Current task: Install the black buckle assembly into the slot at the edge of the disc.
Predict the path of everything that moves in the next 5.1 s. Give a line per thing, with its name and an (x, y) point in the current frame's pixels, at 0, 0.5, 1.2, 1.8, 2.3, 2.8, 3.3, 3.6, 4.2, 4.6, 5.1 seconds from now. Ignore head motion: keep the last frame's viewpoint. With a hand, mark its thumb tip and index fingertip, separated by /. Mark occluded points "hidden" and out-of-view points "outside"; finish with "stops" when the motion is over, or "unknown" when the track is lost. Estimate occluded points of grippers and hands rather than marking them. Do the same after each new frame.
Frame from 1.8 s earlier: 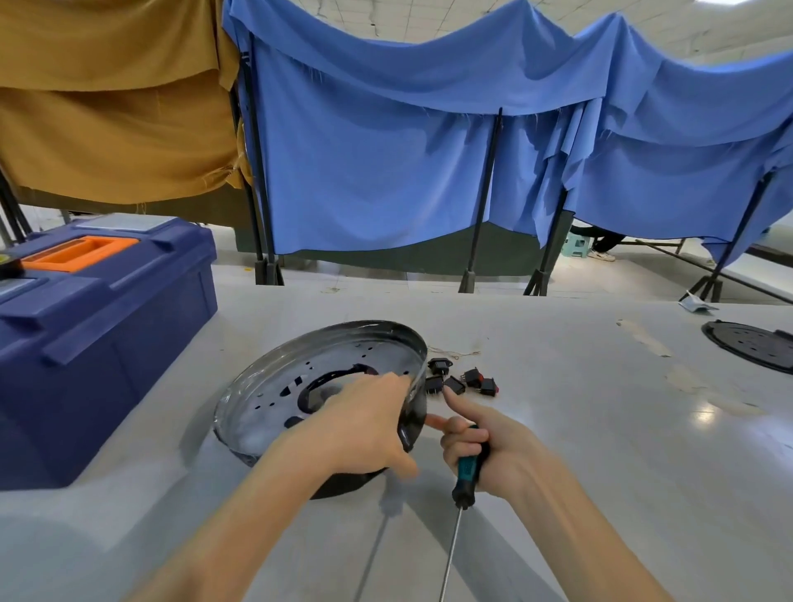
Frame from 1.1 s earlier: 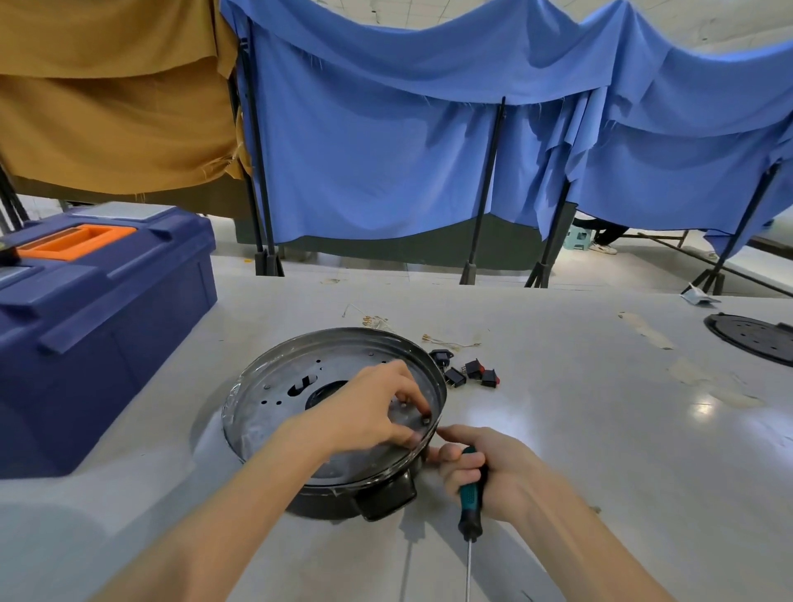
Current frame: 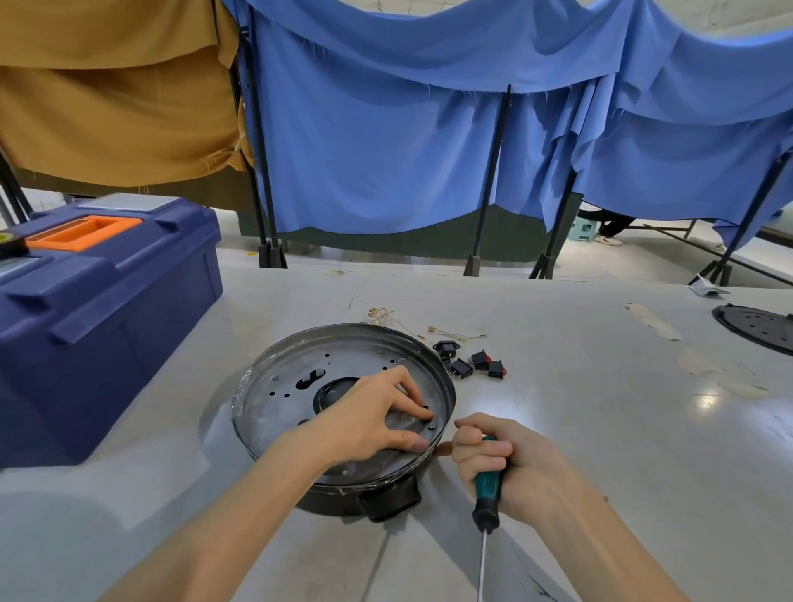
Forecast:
round black metal cooker base: (343, 412) (343, 421) (342, 431) stops
teal-handled screwdriver: (486, 514) (506, 376) (487, 381) (480, 379) (447, 372) (438, 370) (448, 371) (455, 372) (442, 372) (438, 373) (449, 371)
left hand: (430, 443)/(437, 413) (435, 455)/(435, 432) (443, 469)/(435, 439) (442, 467)/(441, 434) (441, 465)/(439, 424) (467, 384)/(459, 372) (471, 379)/(468, 375) (466, 385)/(479, 377) (445, 394)/(457, 387) (428, 461)/(436, 428) (445, 445)/(441, 432)
right hand: (455, 425)/(478, 429) (551, 302)/(561, 313) (518, 291)/(523, 315) (504, 279)/(502, 318) (444, 311)/(411, 326) (382, 323)/(419, 316) (412, 318)/(433, 321) (433, 327)/(415, 323) (428, 323)/(403, 300) (415, 325)/(409, 317) (431, 300)/(443, 324)

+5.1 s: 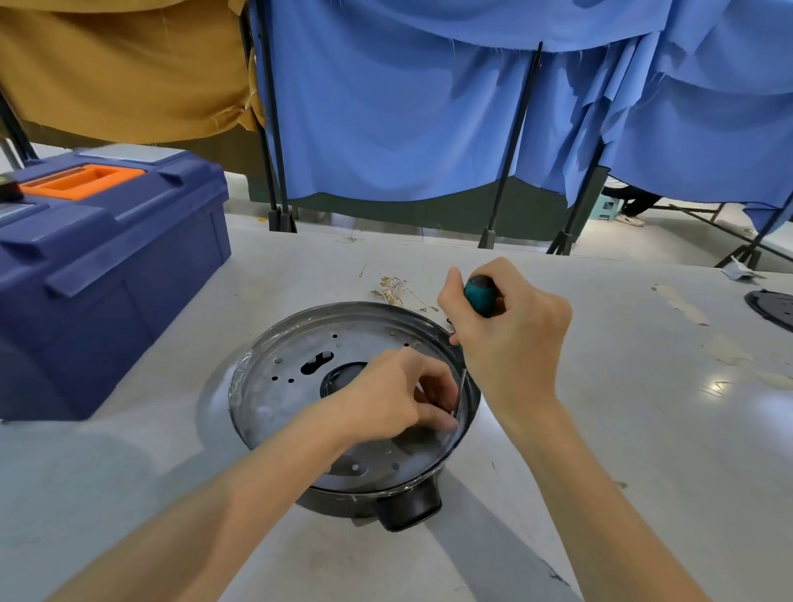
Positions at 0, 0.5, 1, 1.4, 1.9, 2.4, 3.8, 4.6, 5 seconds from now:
teal-handled screwdriver: (470, 345) (469, 339) (483, 360) (472, 347) (492, 357) (471, 351) (474, 354) (467, 343) (468, 345)
left hand: (459, 422)/(455, 408) (476, 394)/(463, 409) (465, 411)/(463, 409) (464, 414)/(463, 413) (455, 419)/(464, 414) (460, 422)/(461, 411) (469, 399)/(469, 405) (477, 355)/(484, 331) (468, 352)/(485, 349)
right hand: (455, 267)/(466, 295) (466, 199)/(436, 288) (544, 237)/(483, 297) (450, 237)/(480, 298) (549, 255)/(491, 303) (481, 217)/(477, 285) (466, 235)/(489, 298) (470, 308)/(456, 279) (468, 307)/(448, 283)

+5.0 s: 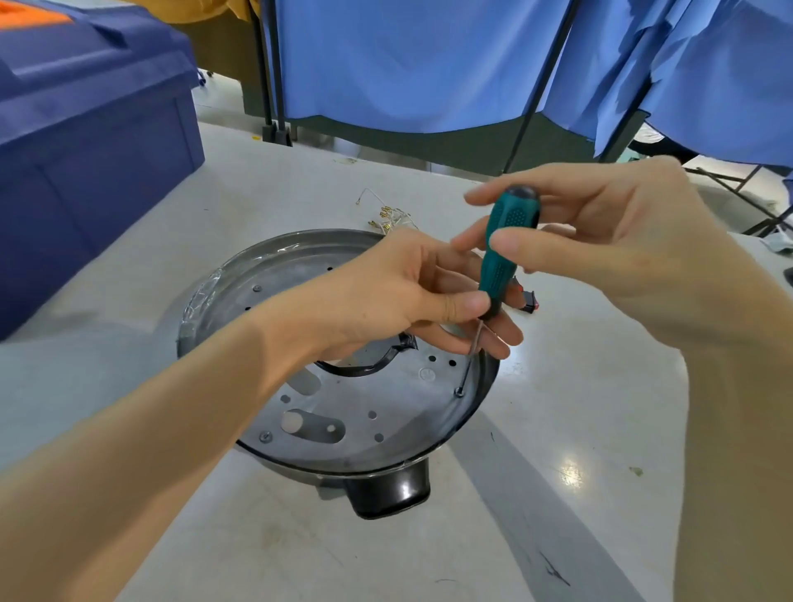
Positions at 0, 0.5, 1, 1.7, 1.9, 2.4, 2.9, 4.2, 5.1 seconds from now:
teal-handled screwdriver: (491, 294) (494, 295) (497, 297) (498, 297) (491, 294) (492, 302) (505, 299) (517, 316) (632, 421)
left hand: (488, 305)/(512, 302) (501, 315)/(509, 296) (457, 401)/(468, 389) (452, 397)/(464, 389) (462, 400)/(463, 389) (478, 395)/(463, 386) (463, 373)/(471, 383) (490, 392)/(492, 383) (537, 510)/(446, 408)
right hand: (504, 240)/(475, 206) (480, 243)/(501, 232) (506, 246)/(477, 212) (479, 249)/(490, 232) (454, 237)/(480, 227) (488, 200)/(522, 218) (535, 57)/(477, 189) (566, 153)/(557, 234) (536, 282)/(538, 333)

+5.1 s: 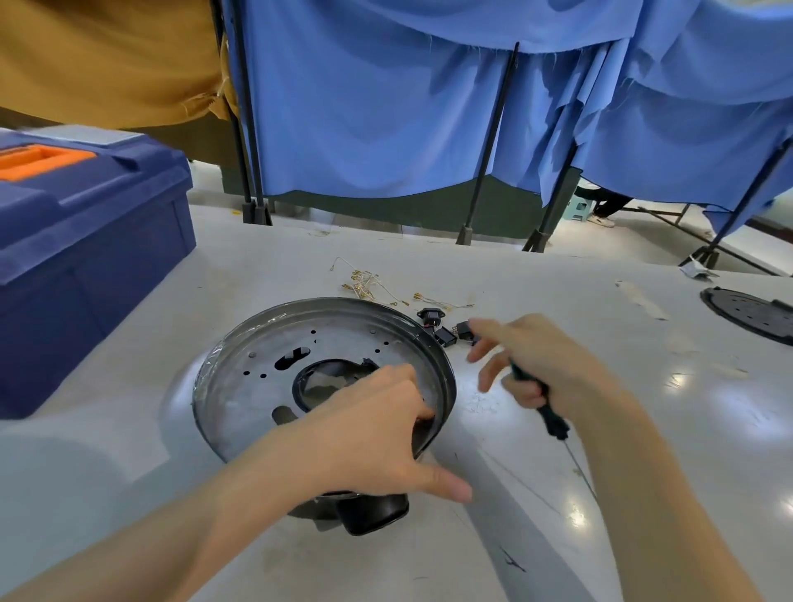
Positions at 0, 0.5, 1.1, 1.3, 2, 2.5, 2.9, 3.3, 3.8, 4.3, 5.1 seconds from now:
round black metal cooker base: (323, 402) (325, 398) (314, 357) (313, 347) (322, 345) (313, 378) (314, 397) (322, 428) (325, 441) (327, 476) (326, 477)
teal-handled screwdriver: (555, 425) (531, 456) (502, 476) (470, 470) (430, 461) (483, 488) (521, 473) (557, 398) (530, 366) (499, 360) (503, 361)
left hand: (477, 495)/(411, 432) (426, 440)/(420, 442) (408, 361)/(390, 378) (413, 338)/(397, 353) (425, 336)/(412, 349) (420, 396)/(416, 383) (406, 435)/(402, 426) (460, 436)/(442, 390) (451, 457)/(446, 385) (465, 457)/(423, 397) (464, 459)/(422, 398)
right hand: (471, 323)/(479, 363) (462, 371)/(455, 398) (430, 387)/(413, 401) (432, 372)/(411, 358) (430, 366)/(422, 347) (433, 404)/(428, 408) (474, 378)/(460, 400) (569, 315)/(575, 320) (568, 278)/(573, 287) (537, 259)/(547, 292) (538, 256)/(551, 289)

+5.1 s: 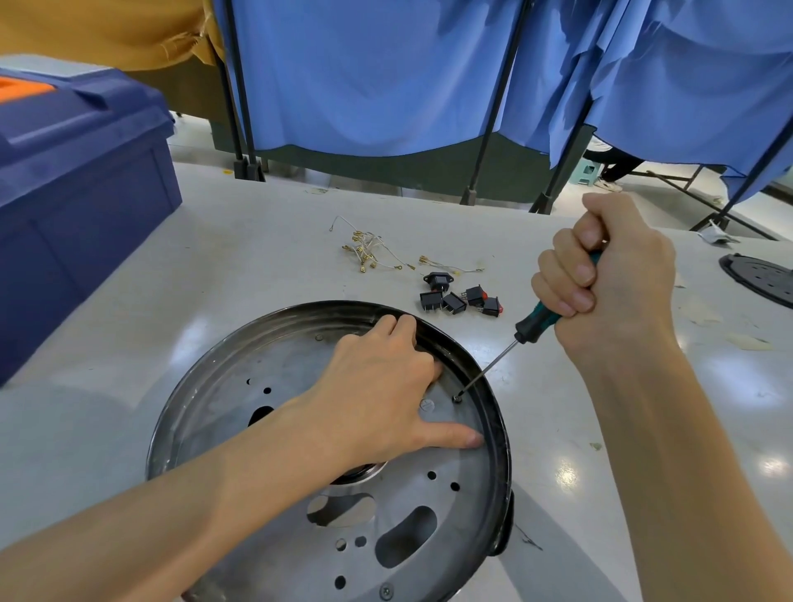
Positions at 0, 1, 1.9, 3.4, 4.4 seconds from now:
teal-handled screwdriver: (528, 330) (493, 320) (478, 317) (482, 330) (479, 321)
left hand: (482, 436)/(432, 368) (489, 401)/(452, 367) (498, 329)/(494, 316) (447, 411)/(460, 381) (477, 333)/(492, 338)
right hand: (575, 209)/(592, 247) (479, 255)/(465, 263) (462, 248)/(477, 235) (486, 199)/(508, 270) (441, 184)/(501, 262)

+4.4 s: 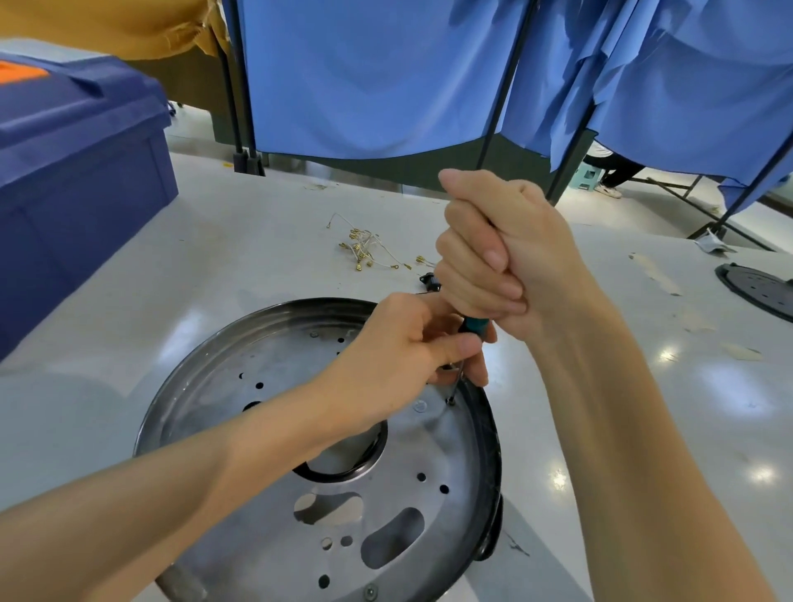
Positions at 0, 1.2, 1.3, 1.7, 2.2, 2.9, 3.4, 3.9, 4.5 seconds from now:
left hand: (470, 337)/(485, 343) (467, 337)/(495, 343) (466, 336)/(498, 337) (479, 328)/(496, 346) (488, 339)/(511, 339) (473, 326)/(503, 322) (485, 345)/(510, 343) (476, 341)/(506, 347) (478, 337)/(505, 342)
right hand: (437, 185)/(496, 266) (475, 207)/(497, 269) (485, 212)/(490, 271) (484, 165)/(488, 260) (517, 213)/(510, 269) (462, 194)/(493, 260) (515, 203)/(495, 272) (455, 196)/(507, 272) (501, 210)/(488, 266)

